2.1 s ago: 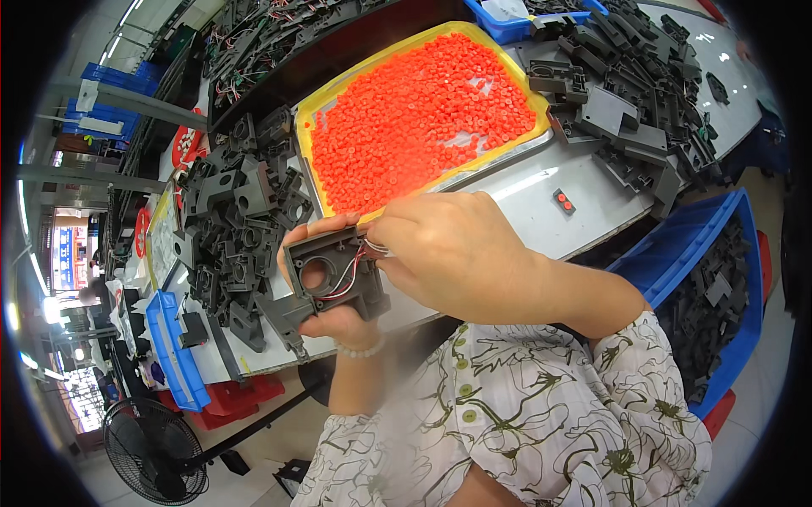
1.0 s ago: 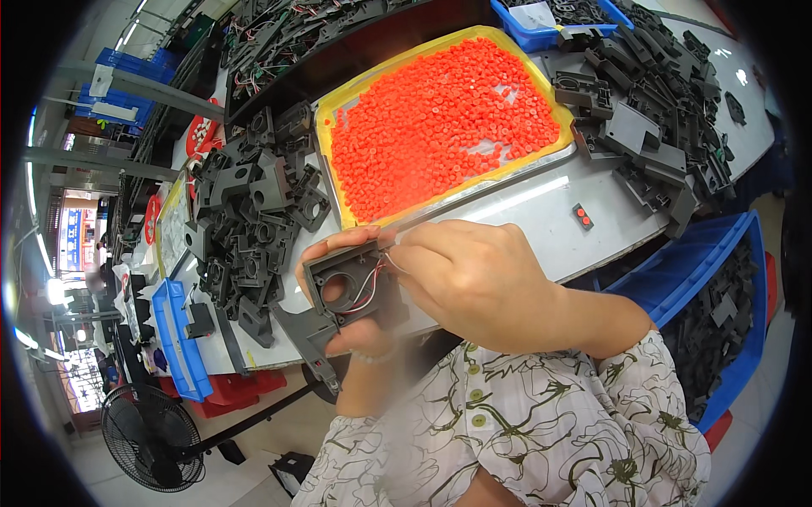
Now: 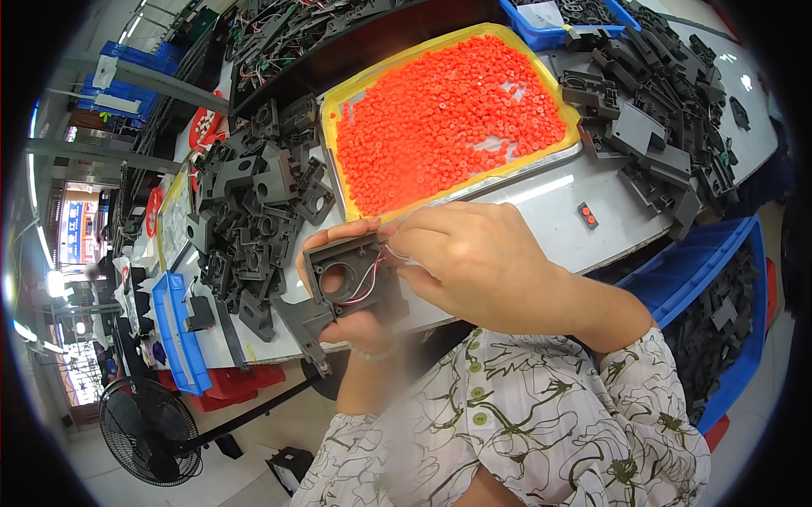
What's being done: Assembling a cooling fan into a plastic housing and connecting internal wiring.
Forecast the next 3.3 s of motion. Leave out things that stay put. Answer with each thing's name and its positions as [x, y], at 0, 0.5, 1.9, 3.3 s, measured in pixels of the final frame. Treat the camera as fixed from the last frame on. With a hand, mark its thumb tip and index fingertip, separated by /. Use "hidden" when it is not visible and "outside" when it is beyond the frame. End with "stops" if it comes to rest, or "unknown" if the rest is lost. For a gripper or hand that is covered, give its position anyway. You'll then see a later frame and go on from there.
dark gray plastic housing with lever arm: [353, 279] [358, 276] [366, 278] [331, 260]
left hand: [294, 357]/[320, 232] [304, 352]/[326, 225] [325, 333]/[346, 219] [299, 298]/[312, 201]
right hand: [423, 264]/[424, 255] [424, 260]/[417, 241] [422, 259]/[431, 247] [437, 235]/[425, 199]

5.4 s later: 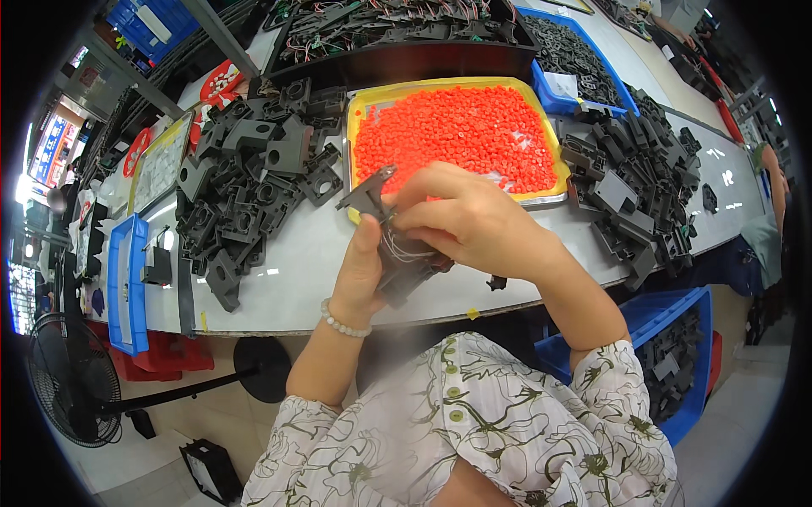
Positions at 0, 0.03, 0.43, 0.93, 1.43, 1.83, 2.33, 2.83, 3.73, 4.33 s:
dark gray plastic housing with lever arm: [401, 246] [402, 246] [384, 233] [367, 225] [371, 235] [365, 230] [368, 236] [354, 235] [371, 239] [372, 242]
round green fan module with wires: [387, 218] [388, 218] [369, 212] [349, 210] [361, 227] [352, 225] [356, 230] [338, 229] [362, 236] [366, 239]
small black wired switch module: [497, 281] [497, 279] [484, 241] [472, 214] [481, 213] [477, 213] [479, 217] [456, 209] [414, 263] [411, 260]
left hand: [359, 202]/[421, 195] [365, 204]/[421, 195] [369, 205]/[385, 184] [352, 205]/[353, 174] [364, 222]/[349, 186] [360, 219]/[341, 184] [363, 224]/[344, 188] [343, 223]/[328, 187] [369, 231]/[345, 195] [374, 235]/[350, 198]
right hand: [415, 233]/[408, 219] [415, 231]/[407, 218] [469, 216]/[463, 170] [463, 248]/[457, 199] [389, 230]/[390, 212] [391, 242]/[388, 205] [385, 249]/[384, 207] [430, 257]/[420, 210] [418, 261]/[421, 275] [414, 258]/[413, 266]

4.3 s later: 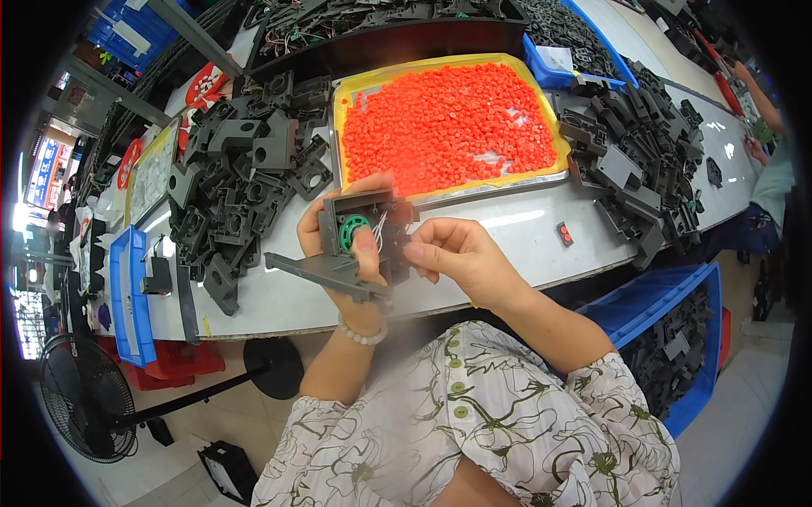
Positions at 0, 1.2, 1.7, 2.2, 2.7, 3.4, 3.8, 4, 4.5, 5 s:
dark gray plastic housing with lever arm: [360, 236] [373, 244] [374, 235] [372, 233] [374, 233] [380, 227] [381, 231] [389, 230] [371, 238] [376, 239]
round green fan module with wires: [354, 233] [364, 239] [361, 227] [361, 227] [364, 226] [360, 214] [362, 217] [369, 215] [351, 225] [359, 228]
small black wired switch module: [406, 251] [415, 243] [418, 231] hidden hidden [412, 227] [415, 233] [421, 232] [407, 237] [411, 239]
gray plastic cover with round hole: [582, 132] [582, 132] [582, 132] [582, 132] [582, 132] [582, 132] [579, 117] [551, 161] [475, 242] [477, 239]
left hand: [362, 229]/[335, 191] [369, 238]/[352, 196] [366, 223]/[351, 192] [363, 225]/[343, 194] [369, 223]/[353, 190] [359, 207]/[371, 181] [360, 211]/[377, 184] [365, 212]/[379, 183] [351, 222]/[364, 190] [360, 222]/[371, 194]
right hand: [408, 249]/[409, 257] [413, 263]/[391, 249] [418, 248]/[401, 225] [432, 240]/[389, 220] [434, 233]/[399, 218] [587, 182]/[588, 164] [602, 137]/[598, 115] [586, 166]/[576, 142] [501, 251]/[508, 208] [495, 268]/[497, 211]

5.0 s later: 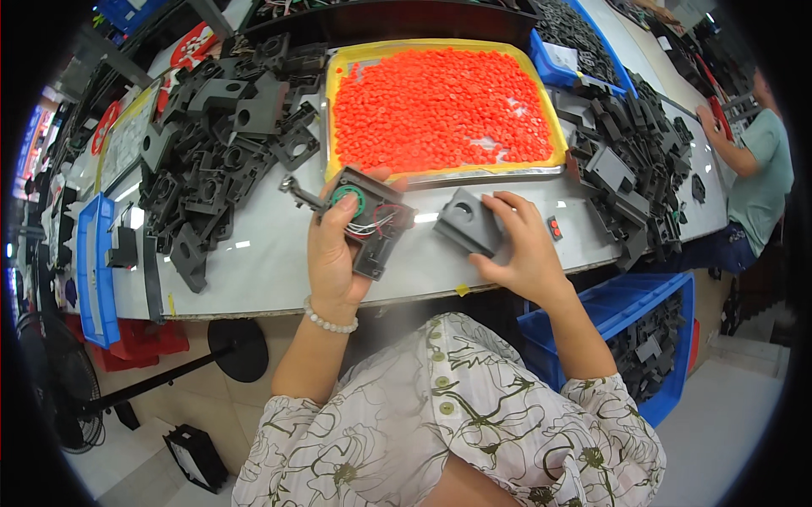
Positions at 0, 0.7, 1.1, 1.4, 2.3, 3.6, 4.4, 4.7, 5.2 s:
round green fan module with wires: [348, 202] [359, 200] [365, 199] [370, 198] [334, 202] hidden [366, 203] [349, 203] [344, 206]
gray plastic cover with round hole: [471, 224] [396, 223] [399, 217] [422, 218] [453, 226] [398, 226] [424, 205] [460, 222] [456, 236]
left hand: [351, 195]/[363, 166] [284, 215]/[368, 167] [292, 205]/[372, 162] [289, 199]/[366, 162] [268, 198]/[344, 162] [303, 209]/[368, 170] [294, 203]/[363, 165] [278, 207]/[348, 166] [269, 212]/[343, 164]
right hand: [484, 256]/[491, 198] [421, 268]/[424, 184] [422, 262]/[427, 181] [445, 261]/[450, 173] [483, 255]/[454, 207] [414, 269]/[405, 190] [439, 251]/[444, 164] [460, 246]/[471, 178] [484, 249]/[454, 215]

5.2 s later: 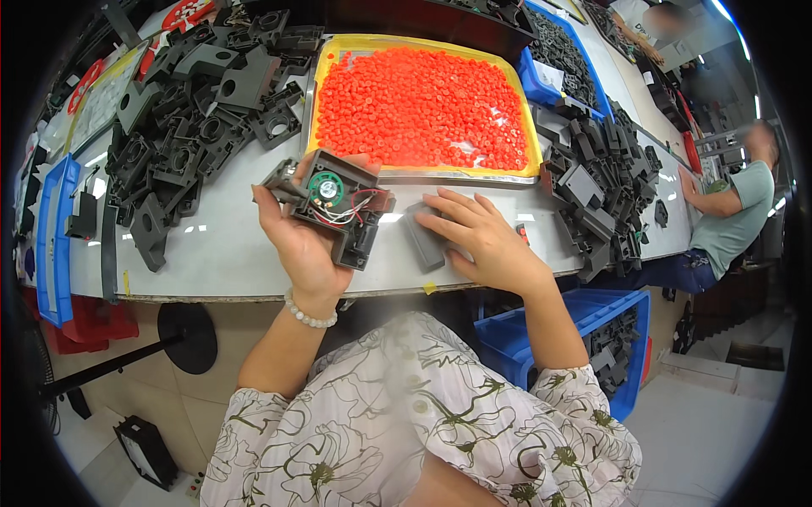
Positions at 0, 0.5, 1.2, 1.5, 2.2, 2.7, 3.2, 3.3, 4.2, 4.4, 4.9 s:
dark gray plastic housing with lever arm: [335, 203] [350, 206] [346, 201] [348, 202] [324, 204] [310, 206] [226, 240] [214, 242] [365, 211] [370, 209] [355, 213]
round green fan module with wires: [326, 189] [352, 192] [346, 189] [343, 187] [309, 188] [291, 190] [204, 231] [192, 232] [348, 196] [367, 196] [346, 197]
small black wired switch module: [382, 202] hidden hidden hidden [367, 205] [346, 206] [364, 209] [368, 209] [405, 216] [402, 217] [395, 219]
gray plastic cover with round hole: [431, 233] [420, 219] [394, 220] [424, 213] [440, 237] [472, 206] [261, 188] [245, 178] [240, 193] stops
plain gray L-shaped plastic cover: [581, 185] [581, 185] [581, 185] [581, 185] [581, 185] [581, 185] [581, 185] [581, 185] [547, 185] [450, 227] [437, 223]
left hand: [249, 186]/[331, 147] [273, 187]/[349, 150] [285, 190]/[351, 155] [276, 177]/[351, 150] [243, 178]/[319, 148] [234, 181]/[300, 150] [150, 247]/[200, 187] [146, 247]/[194, 187] [275, 182]/[363, 156] [284, 181]/[371, 157] [272, 183]/[353, 160]
right hand: [455, 249]/[430, 212] [432, 254]/[436, 192] [411, 249]/[406, 197] [442, 239]/[445, 184] [456, 259]/[458, 204] [464, 246]/[478, 183] [283, 243]/[252, 197] [263, 225]/[237, 183] [528, 229]/[558, 159] [455, 273]/[464, 182] [451, 269]/[445, 185]

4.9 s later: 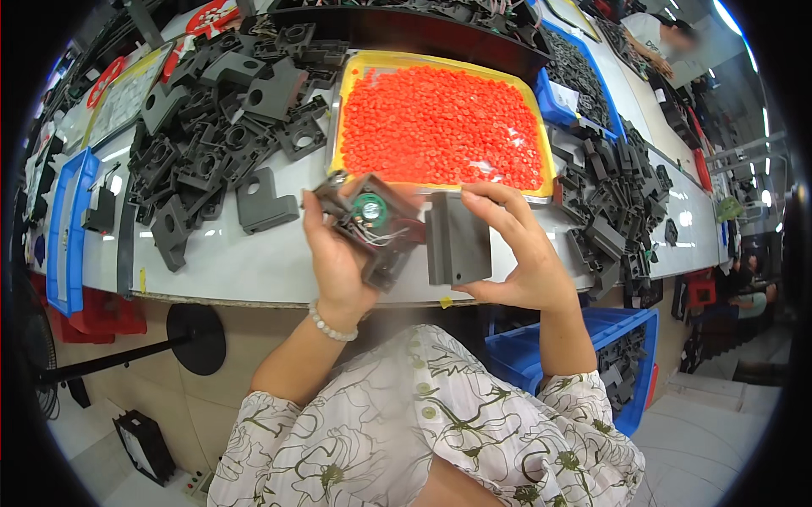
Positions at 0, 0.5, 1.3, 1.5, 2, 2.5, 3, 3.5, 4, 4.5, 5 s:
dark gray plastic housing with lever arm: [378, 226] [368, 227] [374, 224] [379, 224] [382, 229] [380, 230] [368, 229] [355, 221] stops
plain gray L-shaped plastic cover: [457, 238] [468, 251] [444, 236] [435, 237] [426, 245] [424, 244] [383, 222] [376, 214] stops
left hand: [299, 193]/[377, 175] [286, 196]/[363, 174] [296, 206]/[368, 176] [306, 202]/[367, 176] [322, 213]/[377, 182] [333, 229]/[381, 184] [309, 212]/[368, 176] [292, 208]/[361, 179] [287, 200]/[364, 179] [294, 196]/[375, 184] [287, 200]/[364, 185]
right hand: [468, 283]/[466, 202] [458, 282]/[482, 222] [450, 265]/[458, 205] [446, 266]/[455, 203] [426, 272]/[431, 198] [425, 269]/[427, 197] [387, 304]/[429, 181] [373, 300]/[427, 183] [375, 297]/[418, 184] [380, 298]/[421, 187] [385, 290]/[424, 192]

